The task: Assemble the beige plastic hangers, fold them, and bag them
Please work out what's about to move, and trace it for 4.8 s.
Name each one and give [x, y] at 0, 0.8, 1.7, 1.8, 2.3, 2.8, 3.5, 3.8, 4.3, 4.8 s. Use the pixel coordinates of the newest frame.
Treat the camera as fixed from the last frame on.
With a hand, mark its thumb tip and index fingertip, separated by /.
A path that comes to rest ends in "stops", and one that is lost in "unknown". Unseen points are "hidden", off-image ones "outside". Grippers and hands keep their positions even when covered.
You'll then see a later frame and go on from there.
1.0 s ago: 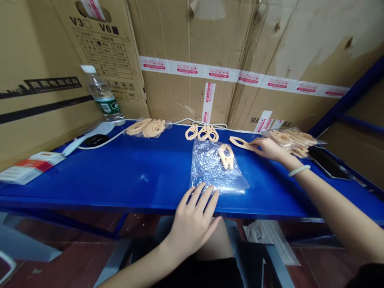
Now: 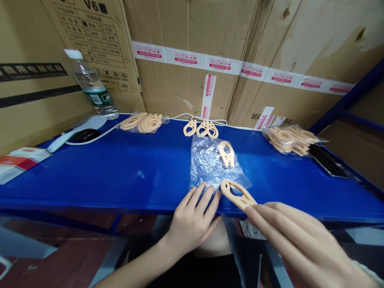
beige folding hanger: [232, 146] [202, 156] stops
beige folding hanger: [203, 129] [203, 129] [204, 129] [206, 129] [235, 156] [230, 181] [227, 156] [224, 153] stops
beige folding hanger: [212, 130] [212, 130] [212, 130] [212, 130] [212, 130] [212, 130] [212, 130] [212, 130] [212, 131] [217, 143]

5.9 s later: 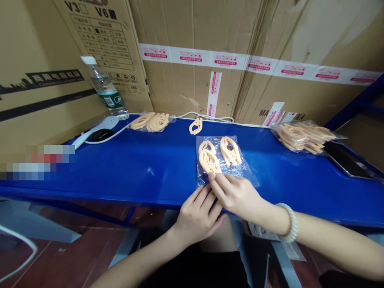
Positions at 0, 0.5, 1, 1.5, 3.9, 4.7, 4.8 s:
beige folding hanger: [210, 162] [206, 152] [206, 152] [206, 152] [206, 152] hidden hidden
beige folding hanger: [196, 126] [196, 126] [196, 127] [211, 125] [227, 150] hidden hidden
left hand: [225, 210]/[223, 197] [225, 211]/[226, 191] [225, 209]/[226, 188] [216, 223]/[223, 208] unknown
right hand: [218, 182]/[212, 180] [210, 153]/[211, 157] [200, 125]/[195, 126] [225, 127]/[218, 123] [266, 151]/[260, 145] [256, 176]/[257, 179] [258, 178]/[259, 182]

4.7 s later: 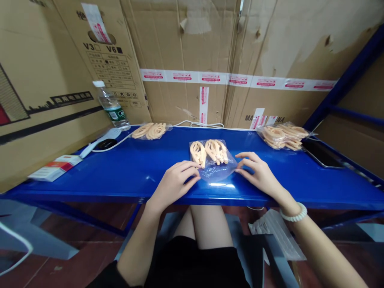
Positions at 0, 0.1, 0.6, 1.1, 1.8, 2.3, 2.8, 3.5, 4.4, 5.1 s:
clear plastic bag of hangers: [212, 159] [211, 157] [208, 178] [206, 176] [205, 178] [192, 172] [158, 127] stops
left hand: [197, 176]/[199, 177] [194, 173]/[197, 175] [186, 179]/[185, 181] [179, 182]/[181, 178] [179, 197]/[186, 196] [153, 166]/[160, 170] [130, 103]/[136, 107] [148, 117]/[144, 115] [235, 133]/[237, 130] [278, 133]/[275, 135]
right hand: [238, 168]/[239, 171] [239, 169]/[240, 172] [236, 180]/[245, 196] [231, 181]/[230, 183] [232, 196]/[227, 190] [227, 169]/[214, 170] [181, 106]/[177, 109] unknown

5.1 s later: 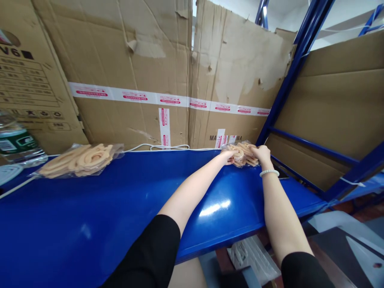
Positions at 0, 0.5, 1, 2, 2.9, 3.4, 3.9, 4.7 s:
clear plastic packaging bag: [242, 153] [242, 151] [228, 144] [171, 170] [167, 180] [172, 170] [175, 165] [162, 140]
left hand: [237, 149]/[236, 151] [238, 146]/[236, 149] [223, 143]/[223, 146] [149, 184]/[158, 183] [147, 175]/[144, 180] [155, 157]/[152, 159] [166, 142]/[163, 142] [167, 120]/[164, 119]
right hand: [250, 147]/[253, 151] [249, 148]/[255, 147] [234, 141]/[239, 141] [168, 166]/[166, 156] [193, 176]/[185, 178] [194, 170]/[191, 164] [194, 168]/[196, 156] [196, 165]/[196, 157]

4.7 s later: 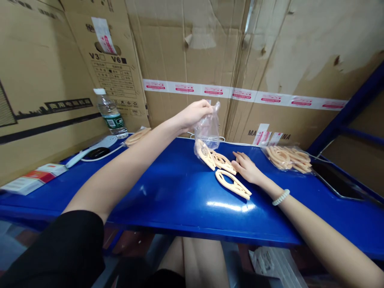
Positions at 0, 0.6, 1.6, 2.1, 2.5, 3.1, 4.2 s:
clear plastic packaging bag: [208, 130] [159, 120] [156, 130] [147, 134] stops
beige folding hanger: [233, 184] [233, 184] [233, 184] [226, 178] [220, 155] [222, 151] [225, 155]
beige folding hanger: [206, 157] [206, 157] [206, 157] [202, 164] [199, 146] stops
beige folding hanger: hidden [212, 155] [212, 155] [206, 153] [207, 149] [208, 140] [208, 140]
beige folding hanger: [224, 163] [224, 163] [224, 163] [219, 159] [223, 155] [229, 148] [229, 148]
left hand: [213, 112]/[210, 111] [141, 109]/[133, 106] [160, 126]/[160, 122] [209, 179]/[216, 158] [216, 154]/[212, 142] [209, 163]/[212, 149] [203, 162]/[207, 153]
right hand: [232, 160]/[231, 153] [231, 157]/[230, 154] [239, 158]/[238, 149] [217, 176]/[224, 156] [216, 150]/[217, 142] [228, 161]/[229, 158] [230, 156]/[232, 152]

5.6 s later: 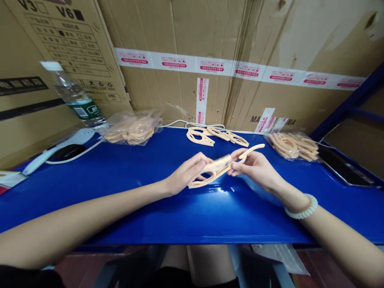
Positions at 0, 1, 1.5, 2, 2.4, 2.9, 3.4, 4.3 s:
beige folding hanger: [211, 171] [201, 197] [196, 175] [194, 172] [202, 171] [203, 175] [212, 168] [217, 168]
beige plastic hanger hook: [250, 151] [245, 183] [261, 148] [249, 160] [249, 159] stops
left hand: [208, 158]/[208, 167] [216, 177]/[210, 187] [210, 160]/[216, 163] [204, 157]/[209, 149] [209, 153]/[210, 147] [212, 161]/[208, 159] [215, 165]/[211, 162] [212, 159]/[211, 169]
right hand: [230, 165]/[232, 159] [226, 178]/[224, 187] [252, 159]/[254, 158] [249, 163]/[246, 155] [230, 168]/[224, 154] [212, 194]/[204, 190] [221, 179]/[217, 181] [233, 172]/[227, 178]

